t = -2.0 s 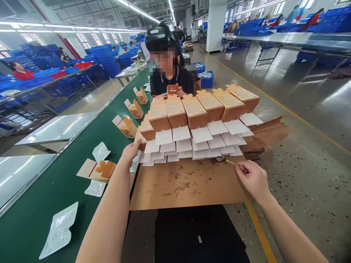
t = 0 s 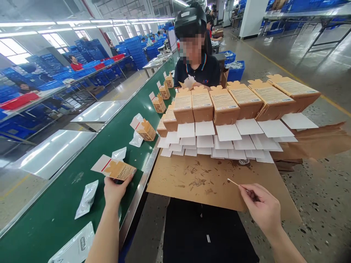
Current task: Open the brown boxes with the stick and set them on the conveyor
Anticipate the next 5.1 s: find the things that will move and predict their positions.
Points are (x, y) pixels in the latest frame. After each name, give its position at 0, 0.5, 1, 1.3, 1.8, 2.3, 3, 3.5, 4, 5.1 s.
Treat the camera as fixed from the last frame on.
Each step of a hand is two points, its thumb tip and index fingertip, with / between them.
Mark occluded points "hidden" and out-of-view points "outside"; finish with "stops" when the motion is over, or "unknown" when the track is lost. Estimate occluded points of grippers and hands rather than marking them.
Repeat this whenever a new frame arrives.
thin wooden stick: (235, 183) (253, 166) (249, 164) (249, 165) (192, 189) (217, 185) (242, 186) (251, 187) (252, 165) (212, 185)
brown carton box: (116, 169) (143, 128) stops
brown carton box: (162, 128) (162, 128) (152, 147) (143, 165) (174, 167) (181, 175) (126, 158) (143, 123) stops
brown carton box: hidden hidden hidden hidden hidden hidden (162, 128) (163, 128) (159, 173) (183, 179)
left hand: (134, 174)/(114, 175) (141, 134)/(138, 134) unknown
right hand: (242, 186)/(239, 191) (253, 164)/(250, 169) (249, 163)/(245, 168) (252, 166)/(248, 171) (195, 187)/(193, 197) (221, 187)/(218, 194) (248, 190)/(247, 197) (259, 191)/(256, 197) (253, 165)/(252, 172) (217, 186)/(214, 193)

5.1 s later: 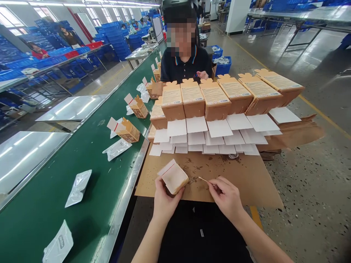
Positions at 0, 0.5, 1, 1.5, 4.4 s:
thin wooden stick: (204, 180) (225, 185) (232, 179) (240, 180) (238, 157)
brown carton box: (174, 178) (119, 176) (102, 166) (142, 112) (142, 112)
brown carton box: hidden hidden (152, 124) (152, 124) (98, 160)
left hand: (180, 185)/(165, 176) (141, 173)/(126, 174) (123, 175)/(96, 176) (150, 119)/(149, 123) (132, 162)/(128, 155)
right hand: (209, 181)/(206, 189) (229, 186)/(228, 193) (237, 183)/(237, 188) (247, 184)/(245, 190) (242, 158)/(239, 163)

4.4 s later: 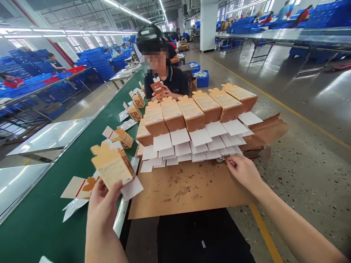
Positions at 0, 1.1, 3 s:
thin wooden stick: (226, 160) (198, 190) hidden
brown carton box: (114, 167) (164, 192) (117, 137)
left hand: (122, 183)/(118, 177) (178, 198)/(163, 193) unknown
right hand: (229, 160)/(227, 165) (204, 191)/(202, 199) (224, 159)/(222, 165)

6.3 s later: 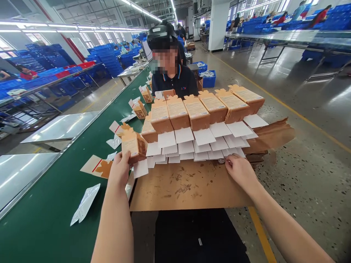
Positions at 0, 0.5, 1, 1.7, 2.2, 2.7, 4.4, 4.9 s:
thin wooden stick: (213, 174) (189, 198) (203, 187) (227, 179) (233, 167) hidden (222, 189) (231, 169)
brown carton box: (133, 146) (162, 179) (172, 185) (72, 219) (132, 119) stops
brown carton box: hidden (144, 148) (144, 148) (144, 148) (144, 148) (139, 149) (96, 214) (80, 204)
left hand: (131, 151)/(131, 151) (172, 188)/(160, 182) (181, 195)/(164, 187) (115, 202)/(92, 206) (124, 179)/(112, 174) (138, 156)/(136, 158) (133, 203)/(106, 213) (124, 184)/(111, 187)
right hand: (228, 161)/(227, 167) (193, 197)/(190, 205) (208, 188)/(206, 196) (231, 181)/(231, 186) (237, 169)/(236, 175) (227, 161)/(226, 166) (226, 190)/(224, 197) (233, 170)/(232, 176)

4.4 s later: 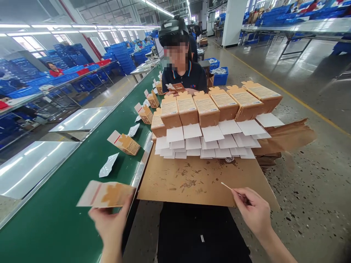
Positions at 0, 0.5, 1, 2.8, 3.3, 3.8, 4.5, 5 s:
thin wooden stick: (227, 187) (238, 168) hidden (226, 182) (240, 175) (240, 171) (233, 175) (191, 196)
brown carton box: (110, 195) (146, 106) stops
brown carton box: (159, 124) (159, 124) (159, 124) (159, 124) (159, 124) (150, 141) (133, 174) (168, 176)
left hand: (141, 191)/(117, 198) (134, 173)/(122, 174) unknown
right hand: (231, 189)/(229, 195) (241, 170)/(239, 176) (232, 160)/(231, 166) (230, 184)/(229, 191) (243, 177)/(242, 183) (244, 171)/(242, 179) (237, 176)/(235, 182) (195, 194)/(193, 205)

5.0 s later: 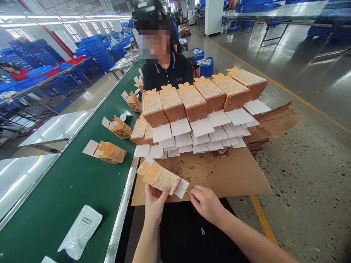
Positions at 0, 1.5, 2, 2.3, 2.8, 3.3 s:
thin wooden stick: (188, 192) hidden (236, 170) (233, 158) (226, 151) (191, 191)
brown carton box: (161, 178) (105, 169) (117, 144) stops
brown carton box: (139, 131) (139, 131) (139, 130) (143, 149) (153, 189) (165, 175)
left hand: (168, 184)/(158, 177) (121, 177)/(92, 177) (143, 130)/(136, 129) unknown

